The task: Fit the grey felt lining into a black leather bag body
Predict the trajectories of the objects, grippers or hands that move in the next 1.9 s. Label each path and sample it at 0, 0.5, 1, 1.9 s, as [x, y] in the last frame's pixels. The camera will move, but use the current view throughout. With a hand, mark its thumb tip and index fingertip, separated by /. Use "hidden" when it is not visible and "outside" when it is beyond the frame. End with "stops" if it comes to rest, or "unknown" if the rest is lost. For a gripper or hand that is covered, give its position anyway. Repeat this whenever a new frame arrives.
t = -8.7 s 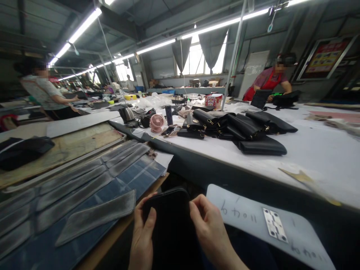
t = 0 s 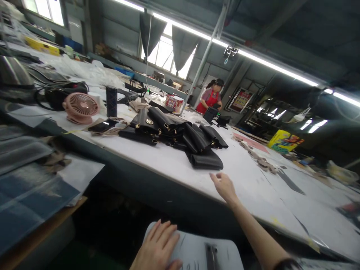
open black leather bag body: [205, 160] [200, 152] [243, 149] hidden
right hand: [213, 173]/[216, 177] [203, 150]/[206, 149] [255, 112]/[258, 114] unknown

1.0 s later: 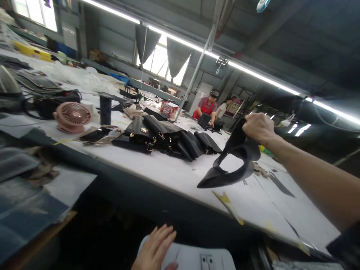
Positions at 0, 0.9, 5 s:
left hand: [172, 260]/[177, 234] outside unknown
right hand: [243, 123]/[245, 125] outside unknown

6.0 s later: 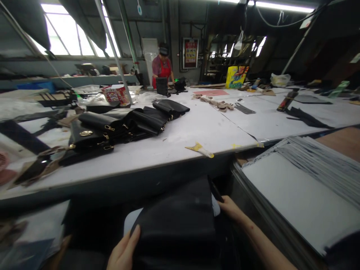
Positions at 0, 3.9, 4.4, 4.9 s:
open black leather bag body: [177, 225] [154, 228] [155, 227] [149, 231]
pale hinged plastic form marked 11049: [173, 218] [167, 223] [166, 222] [162, 221]
right hand: [211, 204]/[213, 209] [195, 195]/[195, 201] [193, 194]/[197, 206] [190, 198]/[193, 210]

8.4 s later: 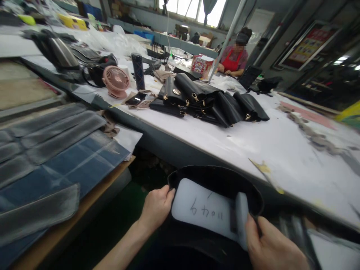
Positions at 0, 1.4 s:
open black leather bag body: [213, 218] [201, 209]
pale hinged plastic form marked 11049: [209, 211] [203, 207]
right hand: [247, 217]/[251, 236] [258, 220]/[254, 229]

